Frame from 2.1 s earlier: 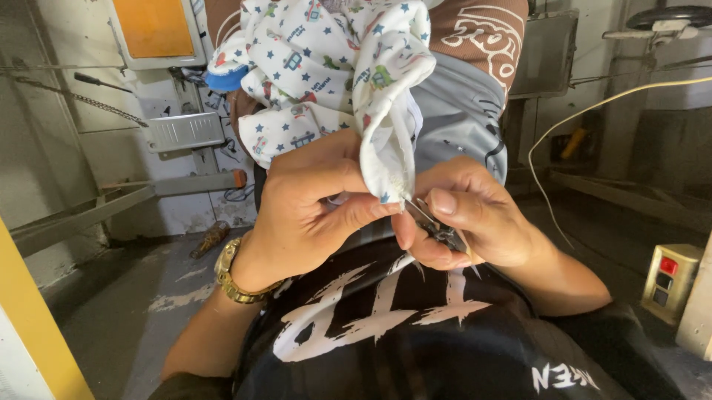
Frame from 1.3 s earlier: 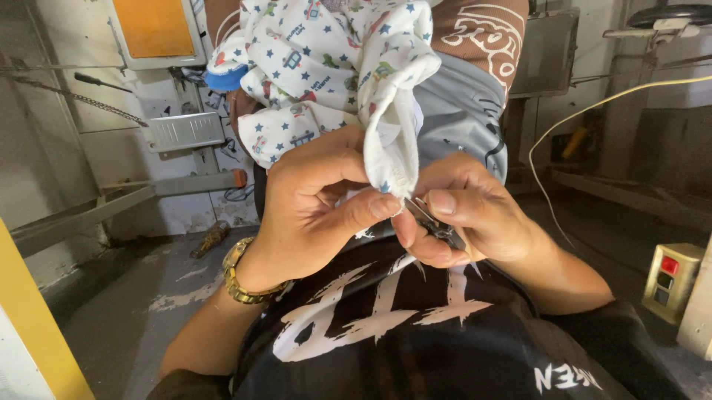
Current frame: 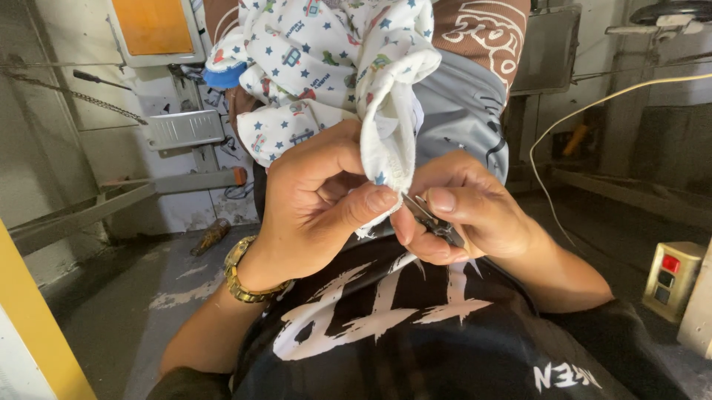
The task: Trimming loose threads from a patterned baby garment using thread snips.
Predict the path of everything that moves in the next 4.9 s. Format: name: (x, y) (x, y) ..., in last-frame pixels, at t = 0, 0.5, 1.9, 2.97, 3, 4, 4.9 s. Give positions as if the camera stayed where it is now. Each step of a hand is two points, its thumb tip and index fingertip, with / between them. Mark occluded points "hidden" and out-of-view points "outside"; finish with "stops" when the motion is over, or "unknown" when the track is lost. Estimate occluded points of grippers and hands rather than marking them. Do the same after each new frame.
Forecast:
black thread snips: (436, 224) (438, 225) (422, 206) (462, 171) (463, 171) (477, 182) (452, 153)
left hand: (391, 192)/(391, 191) (394, 194)/(396, 196) (408, 206)/(404, 187) (414, 202)/(414, 176) (410, 197)/(411, 169) (412, 191)/(407, 169) (398, 140)/(393, 148)
right hand: (435, 197)/(407, 239) (437, 196)/(408, 239) (427, 218)/(400, 226) (412, 180)/(413, 194) (413, 180)/(411, 190) (425, 186)/(423, 183) (400, 151)/(422, 167)

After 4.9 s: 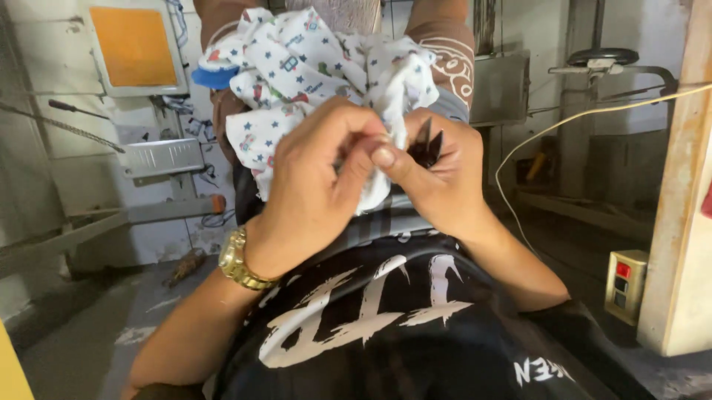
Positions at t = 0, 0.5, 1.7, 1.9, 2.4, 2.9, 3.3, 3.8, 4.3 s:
white patterned baby garment: (325, 82) (336, 93) (349, 84) (336, 81) (331, 90) (341, 91) (332, 94) (348, 99) (332, 95)
black thread snips: (426, 148) (446, 169) (427, 190) (422, 182) (411, 162) (408, 173) (409, 180) (488, 111) (405, 162)
left hand: (381, 135)/(376, 141) (396, 152)/(393, 160) (394, 193)/(405, 148) (393, 170)/(400, 155) (360, 127)/(364, 135) (360, 152)/(366, 130) (354, 151)/(360, 148) (358, 165)/(362, 162) (362, 151)/(362, 144)
right hand: (382, 146)/(401, 162) (405, 168)/(414, 184) (386, 202)/(396, 210) (391, 183)/(400, 202) (373, 157)/(378, 179) (368, 173)/(384, 192) (363, 180)/(382, 184) (444, 118)/(447, 137) (365, 162)/(376, 178)

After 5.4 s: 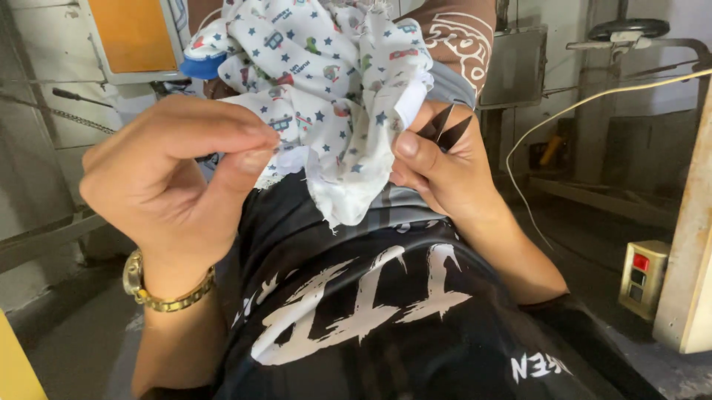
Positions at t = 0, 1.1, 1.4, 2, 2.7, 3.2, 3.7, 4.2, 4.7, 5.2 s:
black thread snips: (444, 130) (456, 149) (405, 221) (404, 196) (437, 174) (469, 176) (415, 209) (426, 205) stops
left hand: (261, 133)/(262, 138) (346, 140)/(350, 142) (351, 153)/(356, 148) (373, 161)/(368, 143) (373, 173)/(376, 150) (366, 157)/(370, 149) (374, 161)/(381, 159) (388, 168)/(395, 167) (379, 172)/(388, 167) (378, 173)/(388, 169)
right hand: (401, 141)/(400, 154) (445, 158)/(441, 131) (422, 210)/(372, 231) (417, 164)/(369, 199) (385, 168)/(392, 163) (484, 185)/(421, 188) (419, 186)/(377, 210) (433, 184)/(402, 213) (430, 182)/(408, 221) (430, 180)/(408, 213)

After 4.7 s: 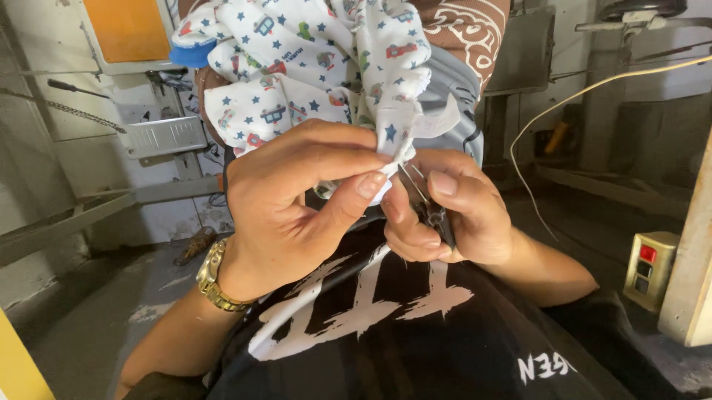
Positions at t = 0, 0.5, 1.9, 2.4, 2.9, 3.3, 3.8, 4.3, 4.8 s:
white patterned baby garment: (318, 76) (320, 77) (327, 86) (323, 83) (316, 73) (323, 53) (316, 63) stops
black thread snips: (428, 204) (432, 205) (445, 206) (426, 173) (417, 177) (360, 142) (410, 136) (400, 138) (403, 158)
left hand: (376, 169)/(386, 163) (374, 171)/(386, 166) (400, 189)/(401, 187) (378, 179)/(381, 174) (370, 156)/(372, 153) (315, 82)/(323, 89) (365, 142)/(353, 94) (340, 104)/(347, 109) (358, 144)/(375, 102)
right hand: (431, 179)/(407, 220) (431, 177)/(408, 211) (450, 218)/(433, 217) (392, 182)/(395, 161) (379, 168)/(392, 183) (348, 143)/(355, 158) (367, 140)/(356, 127) (364, 134)/(380, 160) (371, 156)/(368, 176)

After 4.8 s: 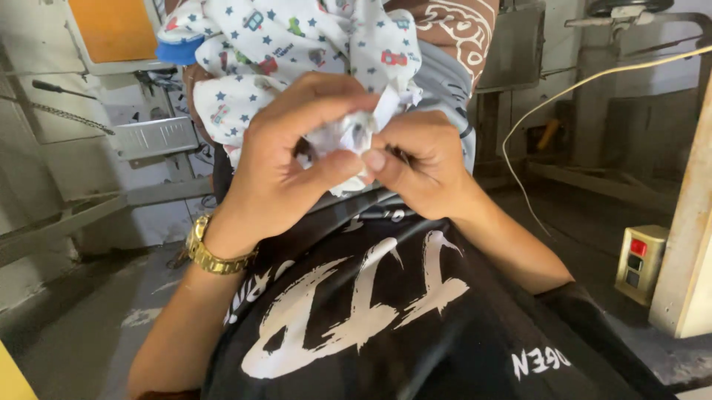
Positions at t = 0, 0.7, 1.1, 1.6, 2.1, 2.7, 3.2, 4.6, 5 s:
white patterned baby garment: (314, 62) (309, 57) (309, 59) (315, 60) (308, 58) (319, 58) (314, 51) (316, 57) (298, 69)
black thread snips: (399, 156) (405, 165) (386, 143) (334, 168) (398, 137) (349, 109) (382, 112) (371, 147) (422, 171)
left hand: (355, 142)/(371, 100) (362, 143)/(380, 125) (337, 113)/(344, 105) (306, 88)/(308, 79) (325, 109)/(331, 85) (304, 76)/(311, 79) (313, 93)/(318, 87) (325, 86)/(334, 82) (325, 162)/(336, 151)
right hand: (367, 153)/(364, 175) (370, 163)/(369, 164) (336, 134)/(355, 161) (301, 149)/(336, 166) (349, 136)/(357, 147) (300, 110)/(343, 140) (327, 121)/(346, 142) (337, 129)/(364, 157) (380, 195)/(380, 174)

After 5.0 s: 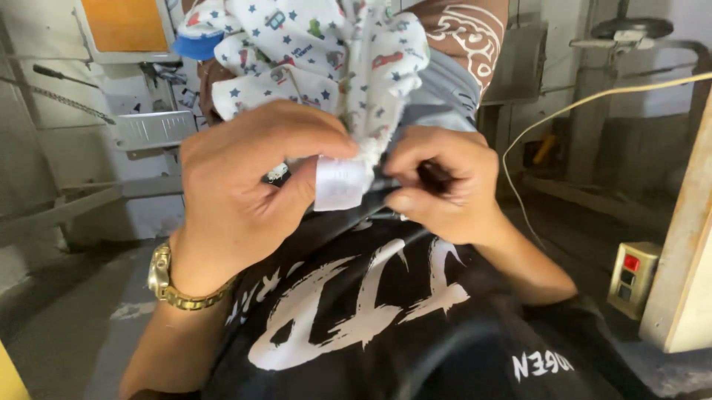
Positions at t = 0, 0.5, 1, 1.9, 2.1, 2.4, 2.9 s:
white patterned baby garment: (318, 69) (322, 83) (317, 88) (325, 84) stops
black thread snips: (432, 174) (455, 174) (503, 155) (431, 211) (427, 209) (420, 202) (412, 201)
left hand: (340, 161)/(350, 151) (342, 204)/(362, 213) (336, 165)/(360, 187) (370, 195)/(369, 196) (375, 200)/(373, 199) (358, 201)/(361, 190) (346, 197)/(341, 171)
right hand: (390, 196)/(389, 175) (394, 180)/(388, 153) (506, 192)/(445, 122) (404, 229)/(408, 192) (395, 225)/(403, 188) (388, 221)/(400, 186) (388, 219)/(400, 194)

